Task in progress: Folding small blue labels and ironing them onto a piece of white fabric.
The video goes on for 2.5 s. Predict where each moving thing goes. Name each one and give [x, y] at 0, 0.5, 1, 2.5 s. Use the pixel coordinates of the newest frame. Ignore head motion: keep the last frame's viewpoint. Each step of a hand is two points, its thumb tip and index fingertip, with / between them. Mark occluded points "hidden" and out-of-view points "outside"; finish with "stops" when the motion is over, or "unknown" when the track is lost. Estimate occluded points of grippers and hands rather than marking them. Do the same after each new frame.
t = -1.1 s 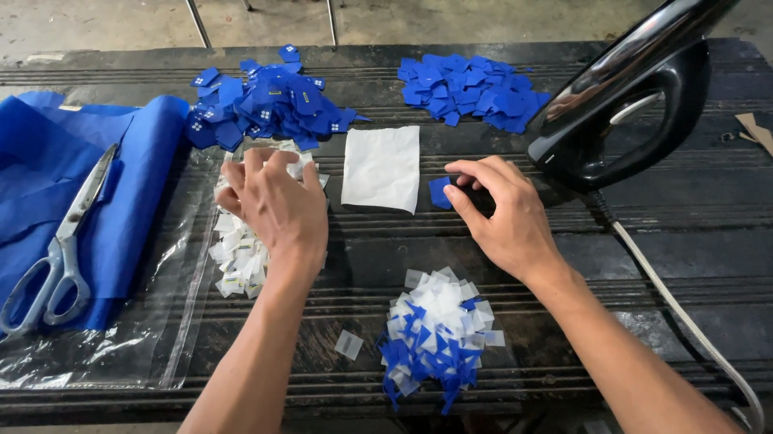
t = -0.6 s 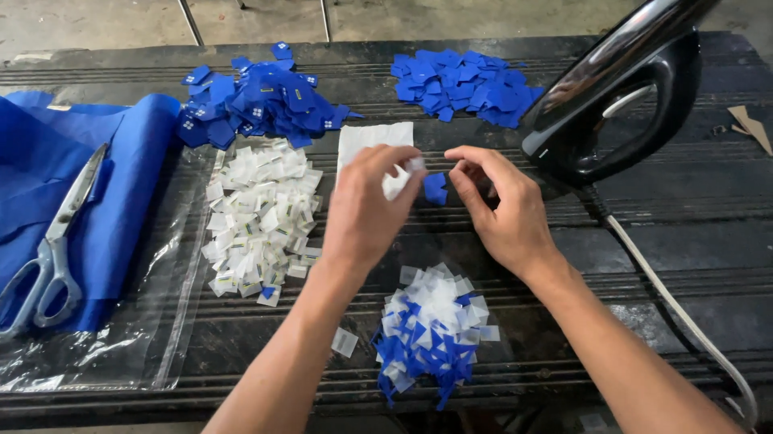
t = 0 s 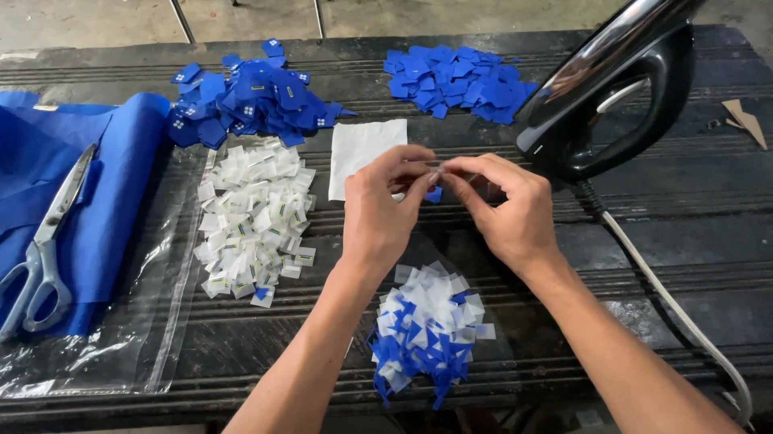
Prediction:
left hand: [434, 175]/[435, 151] [436, 172]/[435, 163] [430, 170]/[432, 158] [424, 191]/[421, 188]

